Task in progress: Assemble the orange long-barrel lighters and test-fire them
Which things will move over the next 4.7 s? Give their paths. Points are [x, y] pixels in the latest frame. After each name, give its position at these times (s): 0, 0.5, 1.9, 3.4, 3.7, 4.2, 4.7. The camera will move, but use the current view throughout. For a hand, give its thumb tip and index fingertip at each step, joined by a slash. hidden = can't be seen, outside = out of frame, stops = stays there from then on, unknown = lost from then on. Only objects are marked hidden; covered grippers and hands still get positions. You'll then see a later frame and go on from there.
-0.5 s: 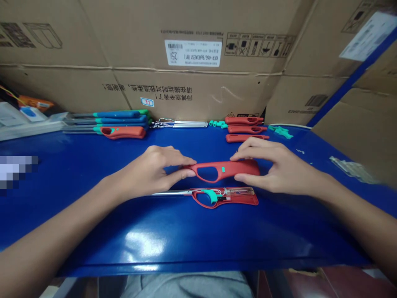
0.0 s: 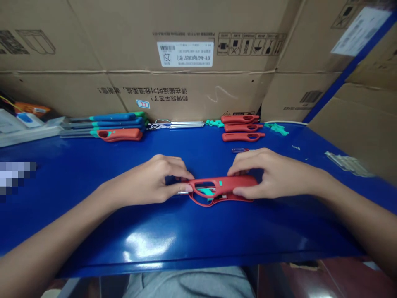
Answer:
orange lighter cover shell: [223, 184] [219, 189] [216, 175] [211, 178] [210, 176] [209, 177] [207, 174]
orange lighter body with metal barrel: [220, 198] [218, 199] [215, 196] [210, 183] [209, 181] [208, 181] [207, 177]
left hand: [192, 189]/[197, 185] [192, 193]/[194, 192] [182, 177]/[185, 178] [180, 181]/[186, 181] [179, 179]/[186, 178] [182, 183]/[183, 184] [187, 185]/[190, 183]
right hand: [236, 191]/[230, 182] [244, 201]/[233, 185] [242, 198]/[234, 175] [233, 187]/[227, 176] [230, 185]/[226, 174] [227, 186]/[226, 174] [226, 181]/[225, 171]

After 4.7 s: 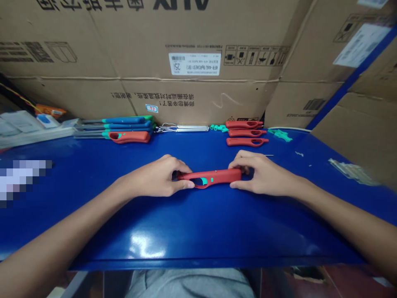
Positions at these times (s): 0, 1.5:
left hand: [194, 186]/[196, 184] [196, 167]/[198, 174]
right hand: [232, 184]/[230, 175] [222, 190]/[210, 183]

